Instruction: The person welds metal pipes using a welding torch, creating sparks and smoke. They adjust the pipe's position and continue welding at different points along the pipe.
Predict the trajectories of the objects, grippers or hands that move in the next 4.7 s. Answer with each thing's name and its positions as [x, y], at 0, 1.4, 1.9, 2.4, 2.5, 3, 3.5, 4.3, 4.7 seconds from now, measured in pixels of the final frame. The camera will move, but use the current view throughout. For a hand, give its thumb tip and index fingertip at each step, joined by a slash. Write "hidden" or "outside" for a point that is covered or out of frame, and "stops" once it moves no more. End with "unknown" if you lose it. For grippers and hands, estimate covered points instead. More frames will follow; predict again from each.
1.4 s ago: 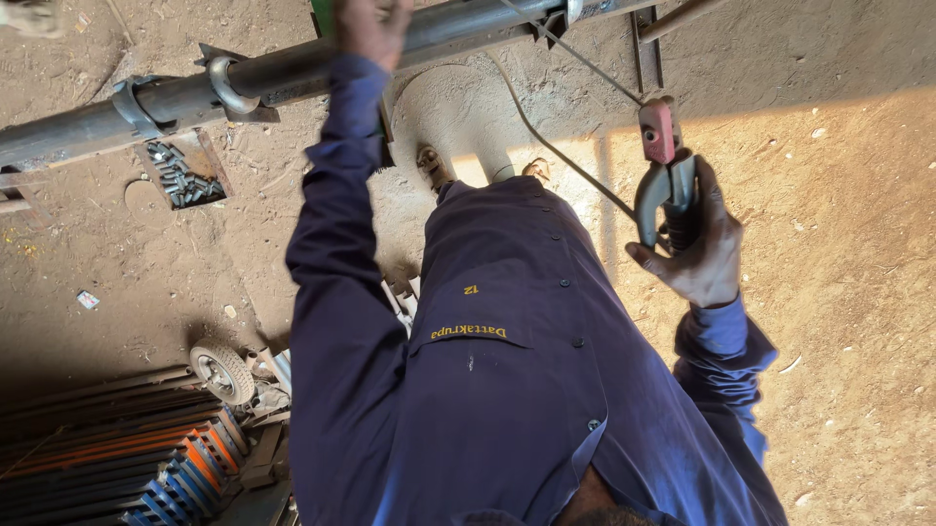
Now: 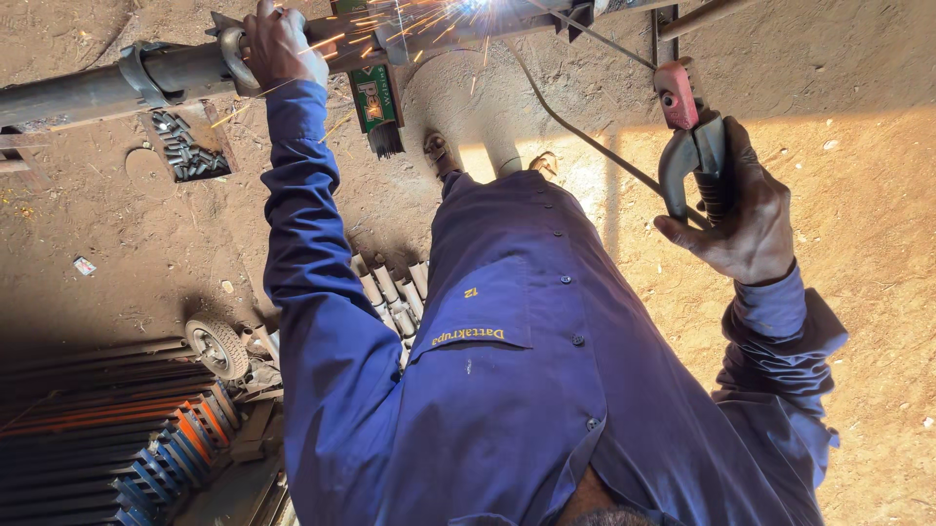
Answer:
red and black welding electrode holder: [690, 143] [685, 135] [675, 136] [673, 134] [673, 134] [673, 137] [677, 132] [657, 117] [656, 110]
long steel pipe with collars: [344, 44] [343, 36] [343, 34] [343, 36] [343, 36] [345, 36] [348, 33] [402, 15] [402, 15]
left hand: [325, 46]/[300, 27] [329, 40]/[299, 24] [329, 36]/[301, 24] [330, 38]/[298, 23] [328, 36]/[298, 20] [328, 42]/[299, 23] [329, 37]/[296, 11] [465, 22]/outside [557, 17]/outside
right hand: [659, 218]/[732, 117] [653, 215]/[728, 116] [646, 212]/[718, 116] [645, 207]/[715, 113] [644, 207]/[715, 112] [643, 210]/[712, 111] [644, 206]/[717, 105] [627, 199]/[699, 93] [624, 196]/[691, 89]

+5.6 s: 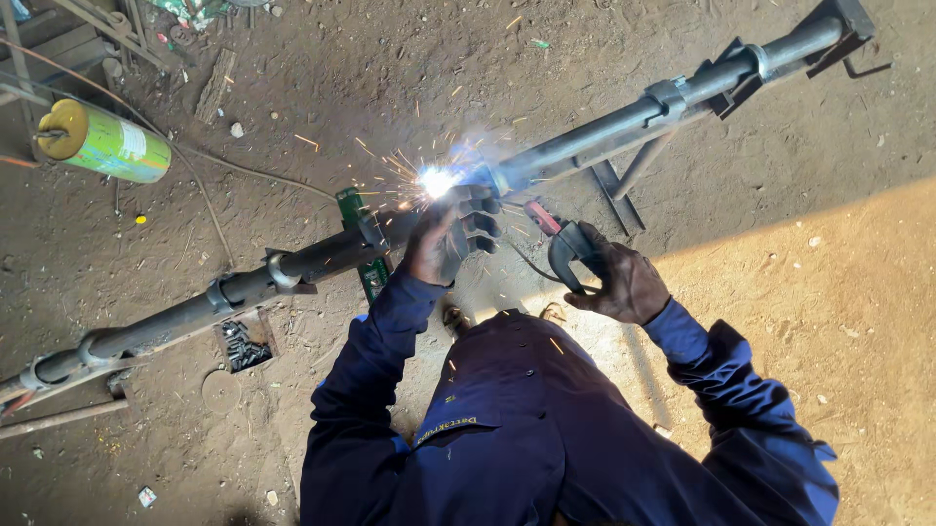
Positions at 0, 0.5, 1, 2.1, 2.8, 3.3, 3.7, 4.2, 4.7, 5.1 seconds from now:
red and black welding electrode holder: [565, 240] [570, 240] [594, 233] [653, 241] [596, 127] [536, 101] [535, 108] [541, 105] [547, 104] [544, 97]
left hand: [448, 204]/[480, 192] [454, 209]/[473, 191] [423, 214]/[452, 207] [544, 303]/[548, 267] [524, 247]/[518, 222] [538, 175]/[524, 158] [534, 153]/[524, 142] [550, 151]/[530, 139] [554, 153]/[538, 141] [547, 158]/[533, 142]
right hand: [567, 301]/[582, 219] [571, 300]/[585, 220] [584, 293]/[620, 219] [626, 288]/[668, 244] [589, 183]/[618, 117] [555, 143]/[544, 105] [547, 148]/[540, 120] [547, 145]/[545, 122] [551, 140]/[550, 125] [556, 142]/[553, 121]

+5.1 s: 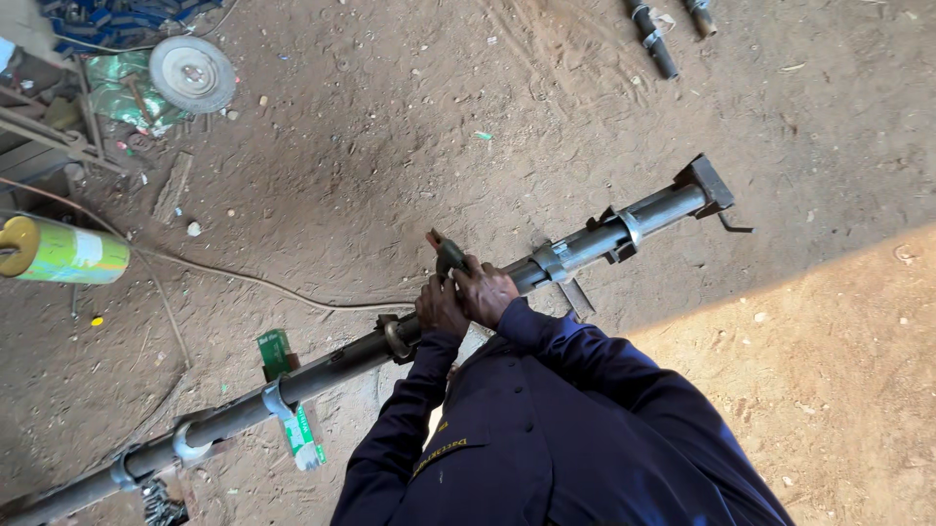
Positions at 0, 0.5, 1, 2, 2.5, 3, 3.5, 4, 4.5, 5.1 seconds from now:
red and black welding electrode holder: [448, 254] [447, 254] [446, 254] [453, 248] [463, 249] [461, 250] [467, 250] [471, 247] [460, 254] [469, 248]
left hand: [464, 297]/[451, 282] [460, 283]/[446, 268] [459, 282]/[444, 265] [465, 285]/[449, 272] [475, 283]/[458, 263] [468, 280]/[451, 263] [483, 280]/[464, 264] [475, 286]/[464, 268] [470, 291]/[456, 272] [470, 307]/[463, 286]
right hand: [462, 297]/[458, 276] [462, 293]/[458, 274] [463, 292]/[458, 270] [467, 292]/[466, 267] [470, 288]/[469, 259] [464, 283]/[466, 268] [469, 287]/[471, 264] [485, 295]/[483, 264] [471, 304]/[471, 282] [484, 289]/[481, 266]

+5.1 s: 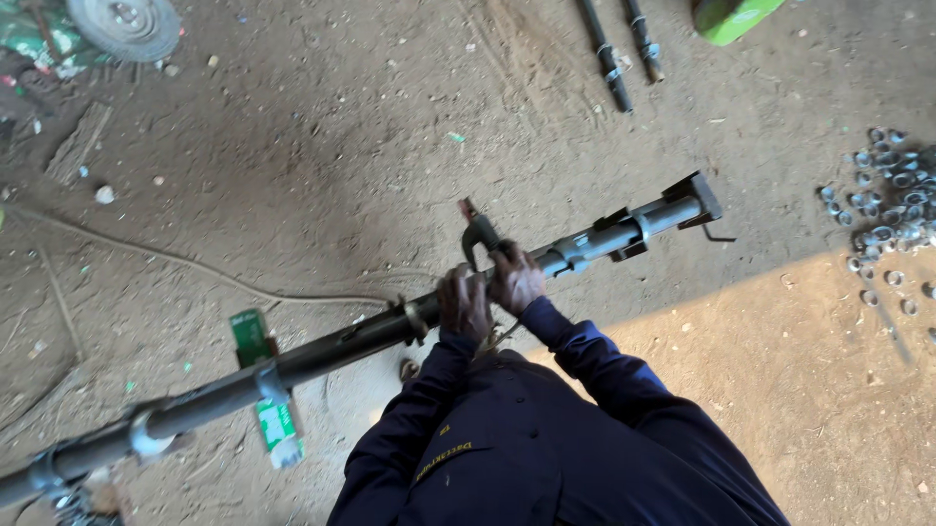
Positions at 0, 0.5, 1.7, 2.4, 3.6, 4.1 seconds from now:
red and black welding electrode holder: [481, 234] [488, 230] [561, 317] [512, 484] [409, 480] outside
long steel pipe with collars: [319, 355] [319, 355] [319, 355] [283, 371] [245, 382] [218, 394]
sliding metal collar with lug: [271, 380] [271, 380] [266, 388] [356, 344] stops
left hand: [483, 291]/[478, 270] [454, 372]/[455, 355] [299, 412]/[281, 385] [378, 358]/[362, 312] [233, 482]/[197, 462] [205, 421]/[184, 375]
right hand: [493, 275]/[492, 253] [500, 269]/[498, 240] [528, 360]/[557, 325] outside/[506, 484] outside/[418, 486] outside

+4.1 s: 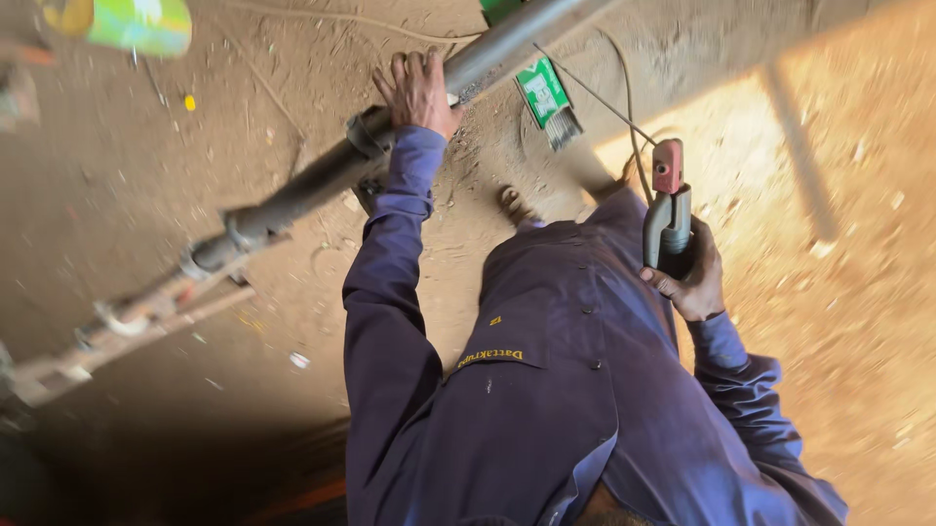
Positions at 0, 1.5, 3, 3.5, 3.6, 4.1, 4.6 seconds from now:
red and black welding electrode holder: [668, 209] [595, 227] [594, 209] [601, 203] [596, 201] [611, 179] [612, 212]
long steel pipe with collars: [475, 61] [477, 69] [489, 50] [500, 49] [498, 49] [503, 37] [491, 51]
left hand: [461, 110]/[432, 52] [439, 116]/[423, 52] [444, 106]/[428, 42] [454, 115]/[436, 42] stops
right hand: [638, 273]/[679, 214] [580, 291]/[614, 230] [590, 263]/[602, 222] [582, 265]/[631, 200] [579, 261]/[634, 191] [585, 236]/[620, 194] [588, 276]/[628, 223]

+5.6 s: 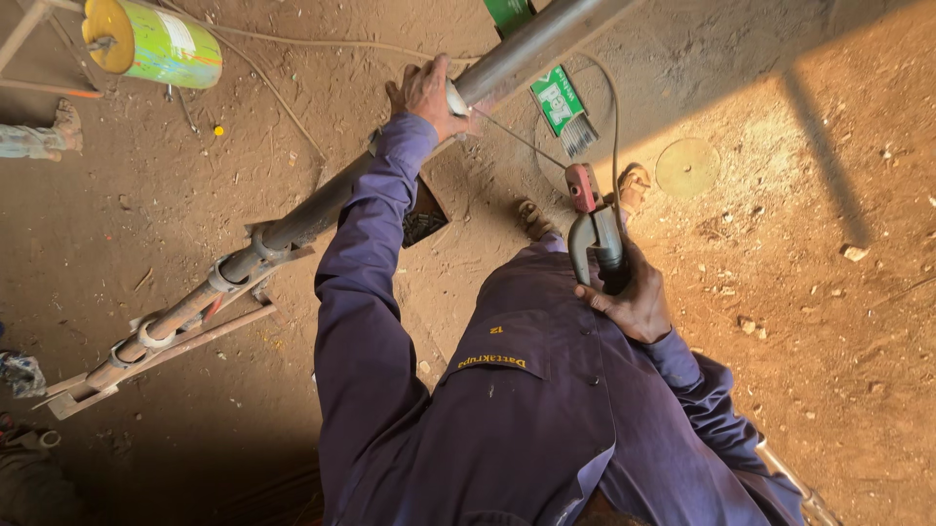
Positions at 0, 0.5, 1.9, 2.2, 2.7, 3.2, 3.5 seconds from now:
red and black welding electrode holder: [594, 226] [594, 214] [616, 212] [654, 217] [732, 151] [829, 5] outside
long steel pipe with collars: [497, 67] [503, 56] [513, 51] [513, 48] [516, 48] [513, 56] [513, 56]
left hand: [466, 124]/[446, 56] [462, 113]/[448, 53] [464, 114]/[448, 55] [472, 111]/[452, 59] [463, 118]/[443, 62] [429, 157]/[400, 131] [413, 201]/[373, 189]
right hand: [578, 291]/[614, 235] [581, 276]/[607, 226] [602, 276]/[637, 220] [631, 281]/[672, 226] [721, 229]/[745, 161] [838, 116]/[834, 27] [822, 61]/outside

